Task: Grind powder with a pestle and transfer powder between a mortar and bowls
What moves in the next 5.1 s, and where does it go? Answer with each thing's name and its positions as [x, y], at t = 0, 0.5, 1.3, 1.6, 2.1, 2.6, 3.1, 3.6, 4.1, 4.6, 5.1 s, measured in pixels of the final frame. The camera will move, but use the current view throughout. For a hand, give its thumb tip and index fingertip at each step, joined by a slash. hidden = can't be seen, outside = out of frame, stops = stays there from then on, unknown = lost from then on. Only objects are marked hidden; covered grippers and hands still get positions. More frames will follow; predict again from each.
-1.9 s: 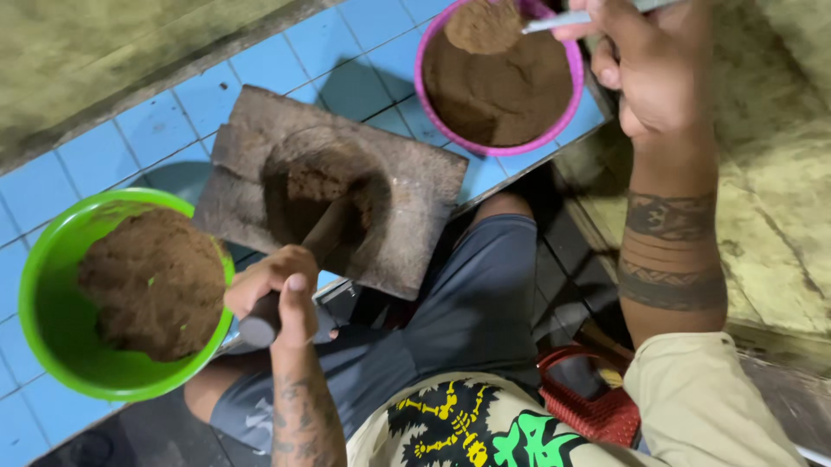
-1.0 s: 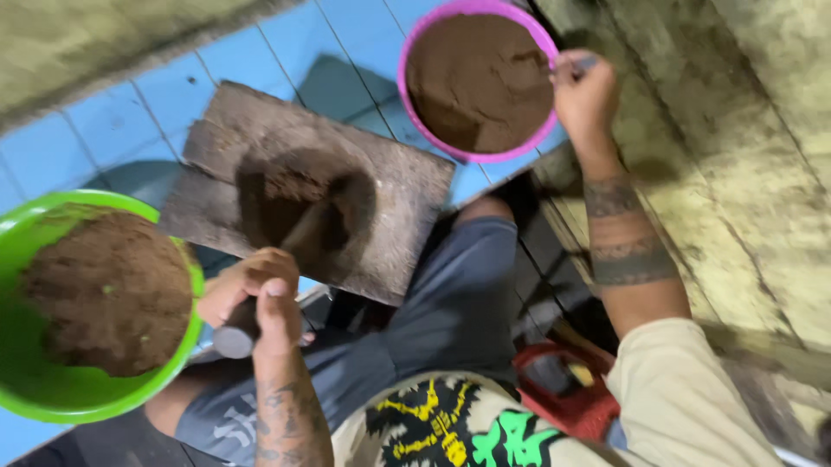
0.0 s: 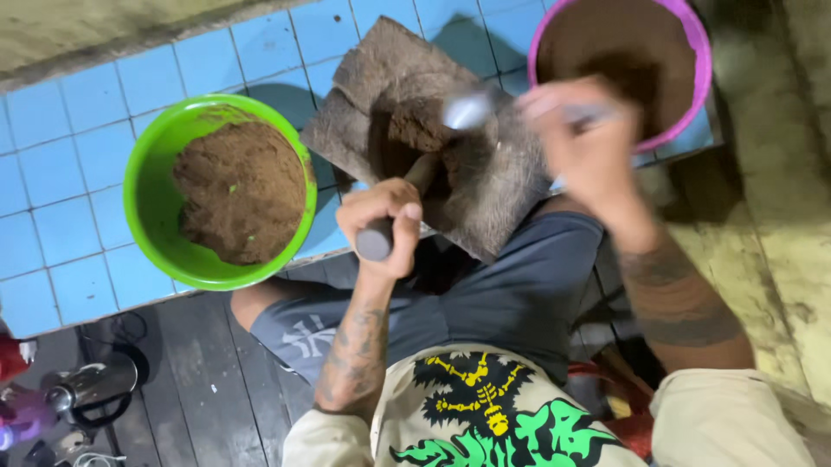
dark wooden pestle: [409, 189] [409, 193] [406, 202] [415, 186] [415, 184] [414, 202] [416, 186] [408, 196] [393, 184] [408, 208] [413, 186]
metal spoon: [513, 112] [433, 123] [458, 128] [432, 128] [445, 134] [437, 130] [456, 111] [463, 130] [473, 123] [465, 144] [467, 101]
left hand: [414, 202]/[402, 231] [435, 212]/[420, 246] [409, 254]/[383, 279] [418, 201]/[400, 233] [427, 196]/[411, 231] [426, 237]/[393, 276] [454, 174]/[426, 208] [435, 187]/[403, 227] [412, 177]/[395, 217] [431, 222]/[418, 263] [431, 201]/[405, 235]
right hand: [539, 100]/[525, 117] [434, 120]/[431, 120] [457, 138]/[448, 125] [436, 129]/[421, 126] [443, 132]/[444, 134] [427, 119]/[433, 136] [464, 115]/[453, 110] [453, 127]/[456, 138] [471, 110]/[467, 131] [469, 126]/[464, 138] [463, 102]/[462, 98]

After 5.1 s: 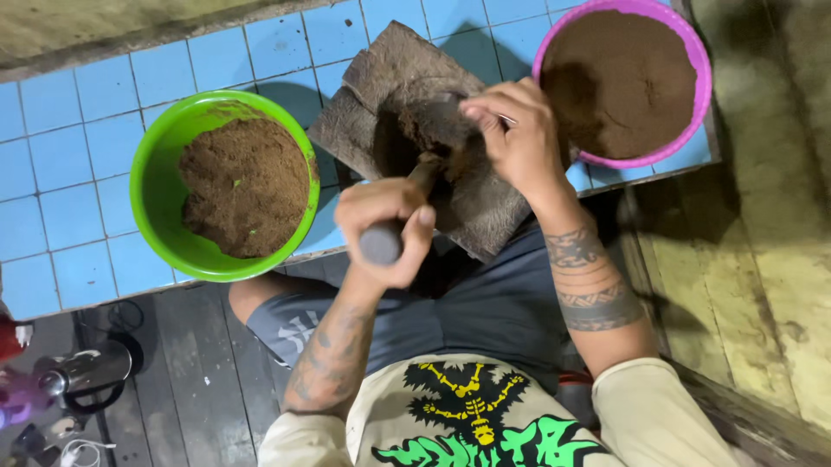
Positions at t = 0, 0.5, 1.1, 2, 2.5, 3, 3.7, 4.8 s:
dark wooden pestle: [413, 189] [419, 188] [415, 199] [422, 199] [411, 194] [420, 186] [415, 207] [414, 187]
metal spoon: [470, 110] [449, 120] [452, 144] [460, 131] [465, 131] [443, 130] [462, 135] [449, 140]
left hand: [430, 204]/[403, 237] [428, 202]/[407, 234] [437, 209]/[422, 251] [455, 215]/[427, 247] [436, 207]/[407, 242] [437, 198]/[414, 228] [436, 239]/[401, 267] [429, 188]/[399, 216]
right hand: [466, 112]/[465, 108] [446, 126]/[440, 113] [451, 130]/[460, 139] [459, 136]/[447, 130] [464, 116]/[463, 129] [441, 133]/[433, 131] [465, 116]/[472, 147] [466, 142]/[438, 140]

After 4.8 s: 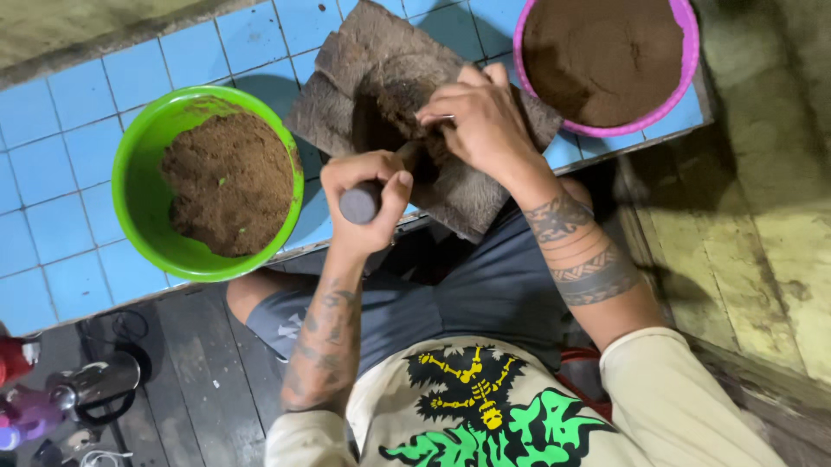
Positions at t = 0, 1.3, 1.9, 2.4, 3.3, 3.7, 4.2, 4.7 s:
dark wooden pestle: [392, 169] [381, 168] [389, 182] [407, 168] [407, 169] [400, 180] [405, 162] [385, 154]
metal spoon: [431, 122] [428, 120] [432, 99] [431, 89] [431, 87] [432, 97] [431, 98] [435, 108]
left hand: [407, 168]/[380, 200] [397, 153]/[381, 191] [408, 194]/[378, 231] [435, 175]/[408, 210] [427, 184]/[409, 219] [419, 206]/[397, 241] [414, 173]/[391, 208] [402, 135]/[385, 179]
right hand: [449, 123]/[420, 122] [423, 111]/[428, 120] [432, 85]/[429, 98] [430, 86]/[422, 85] [429, 91]/[418, 92] [428, 96]/[420, 98] [423, 98]/[421, 95] [455, 108]/[430, 106]

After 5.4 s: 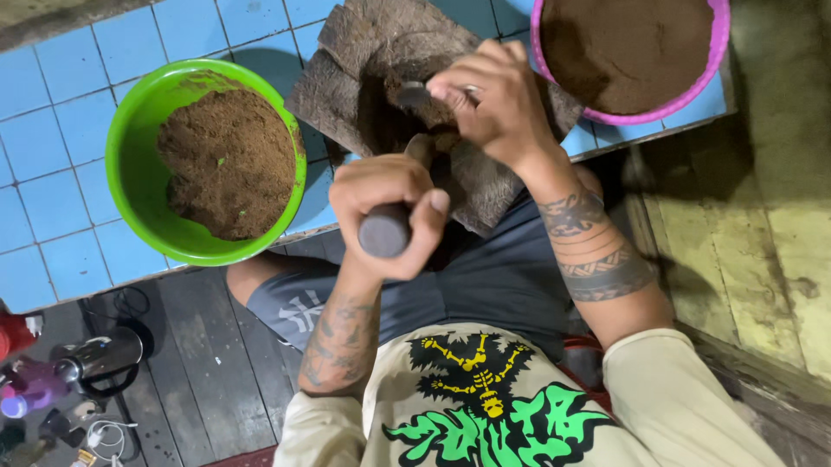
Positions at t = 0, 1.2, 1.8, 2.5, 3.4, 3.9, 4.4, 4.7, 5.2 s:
dark wooden pestle: [410, 166] [400, 161] [417, 158] [408, 156] [378, 161] [395, 178] [407, 170] [411, 155] [413, 156]
metal spoon: [439, 92] [444, 101] [451, 90] [449, 100] [446, 80] [451, 93] [445, 98] [458, 75] [446, 93]
left hand: [443, 190]/[411, 223] [432, 184]/[400, 220] [462, 162]/[429, 193] [438, 155]/[407, 198] [387, 142]/[380, 191] [427, 201]/[392, 239] [455, 200]/[418, 239] [434, 154]/[416, 196] [435, 162]/[416, 204]
right hand: [433, 89]/[431, 95] [436, 84]/[445, 95] [433, 88]/[444, 105] [451, 95]/[425, 99] [435, 80]/[449, 85] [437, 84]/[440, 88] [441, 78]/[449, 90] [445, 64]/[452, 64] [449, 88]/[439, 99]

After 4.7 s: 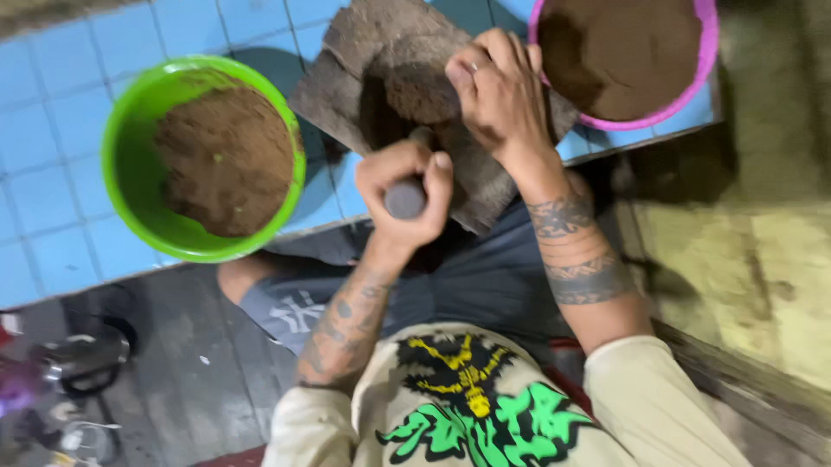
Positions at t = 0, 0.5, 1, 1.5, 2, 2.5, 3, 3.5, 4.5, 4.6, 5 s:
dark wooden pestle: [417, 153] [419, 154] [421, 163] [416, 167] [411, 161] [409, 161] [406, 161] [411, 155] [402, 147] [391, 158] [403, 155]
metal spoon: [461, 78] [449, 95] [456, 97] [450, 86] [439, 77] [456, 67] [445, 81] [454, 78] [450, 87] [454, 90] [446, 93]
left hand: [441, 153]/[420, 193] [441, 160]/[420, 201] [457, 181]/[423, 221] [445, 185]/[415, 228] [450, 189]/[415, 226] [443, 199]/[411, 237] [438, 181]/[412, 217] [448, 171]/[428, 209] [422, 153]/[392, 192] [418, 167]/[383, 206] [450, 163]/[428, 203]
right hand: [449, 67]/[455, 68] [453, 90]/[441, 101] [450, 82]/[451, 99] [448, 79]/[443, 83] [448, 89]/[435, 78] [462, 71]/[448, 71] [449, 77]/[443, 76] [455, 81]/[442, 81] [441, 84]/[444, 86] [452, 82]/[455, 96] [444, 92]/[443, 96]

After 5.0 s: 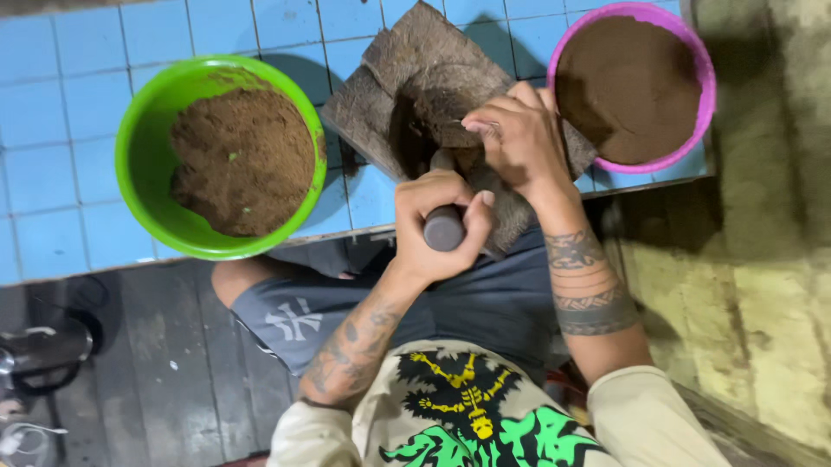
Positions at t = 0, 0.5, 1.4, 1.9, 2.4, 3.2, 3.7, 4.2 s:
dark wooden pestle: [443, 179] [453, 182] [455, 174] [450, 185] [470, 184] [438, 172] [456, 180] [456, 185]
metal spoon: [470, 125] [486, 119] [493, 110] [475, 101] [462, 118] [472, 98] [483, 113] [477, 116]
left hand: [489, 192]/[461, 228] [491, 177]/[456, 218] [488, 177]/[448, 209] [470, 197]/[430, 227] [498, 204]/[464, 236] [463, 159]/[425, 198] [498, 206]/[454, 232] [492, 217]/[449, 251]
right hand: [470, 124]/[466, 127] [493, 120]/[480, 132] [499, 102]/[481, 118] [484, 100]/[474, 92] [470, 114]/[457, 104] [478, 100]/[471, 88] [491, 97]/[480, 107] [488, 106]/[473, 107]

